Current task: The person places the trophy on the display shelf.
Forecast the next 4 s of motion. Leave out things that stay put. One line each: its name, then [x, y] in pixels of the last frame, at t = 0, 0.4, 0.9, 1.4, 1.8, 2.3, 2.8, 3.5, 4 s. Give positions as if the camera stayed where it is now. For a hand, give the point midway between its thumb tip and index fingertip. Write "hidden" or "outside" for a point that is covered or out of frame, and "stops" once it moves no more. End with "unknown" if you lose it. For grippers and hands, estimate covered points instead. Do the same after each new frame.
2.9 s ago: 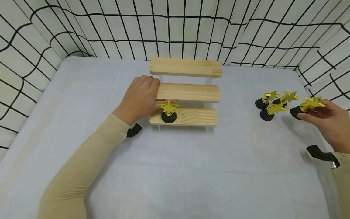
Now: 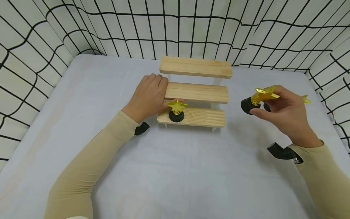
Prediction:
gold star trophy with black base: [258, 99] [251, 101] [246, 98] [238, 99] [231, 102] [224, 105] [218, 111] [212, 114] [212, 114]
right hand: [248, 104] [241, 106] [236, 105] [226, 105] [221, 107] [215, 112] [210, 116] [204, 119] [204, 118]

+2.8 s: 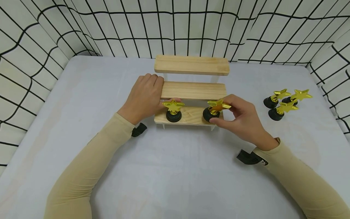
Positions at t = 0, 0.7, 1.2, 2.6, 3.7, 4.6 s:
gold star trophy with black base: [215, 109] [209, 113] stops
right hand: [207, 115] [202, 118] [202, 117] [201, 117] [227, 100] [292, 71]

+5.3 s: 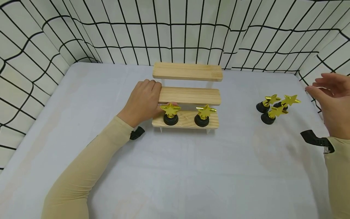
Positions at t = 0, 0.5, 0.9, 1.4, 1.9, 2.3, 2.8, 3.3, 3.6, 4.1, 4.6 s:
right hand: [305, 81] [293, 90] [289, 94] [282, 98] [278, 102] stops

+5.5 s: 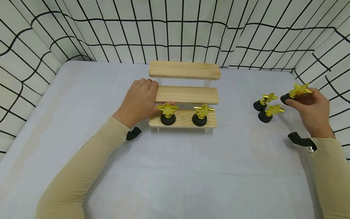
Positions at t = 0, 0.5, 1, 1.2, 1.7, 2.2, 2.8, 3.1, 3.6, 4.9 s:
gold star trophy with black base: [295, 94] [302, 87] [297, 82] [291, 82] [274, 78] [254, 78] [231, 78] [216, 78] [199, 79] [172, 85]
right hand: [282, 95] [289, 88] [284, 84] [279, 83] [261, 82] [244, 81] [220, 82] [205, 82] [190, 83] [165, 90]

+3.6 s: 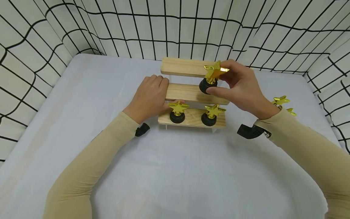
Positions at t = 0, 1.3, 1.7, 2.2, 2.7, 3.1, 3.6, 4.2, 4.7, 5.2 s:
gold star trophy with black base: [212, 78] [184, 83] [181, 83] [178, 85] stops
right hand: [203, 82] [177, 87] [174, 87] [170, 90] [170, 90] [169, 90] [171, 88] [181, 84] [204, 76] [245, 72]

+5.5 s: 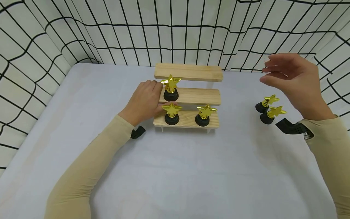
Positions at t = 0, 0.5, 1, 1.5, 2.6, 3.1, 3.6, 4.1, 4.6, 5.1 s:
right hand: [258, 72] [285, 76] [282, 94] [275, 103] [267, 112] [265, 115] stops

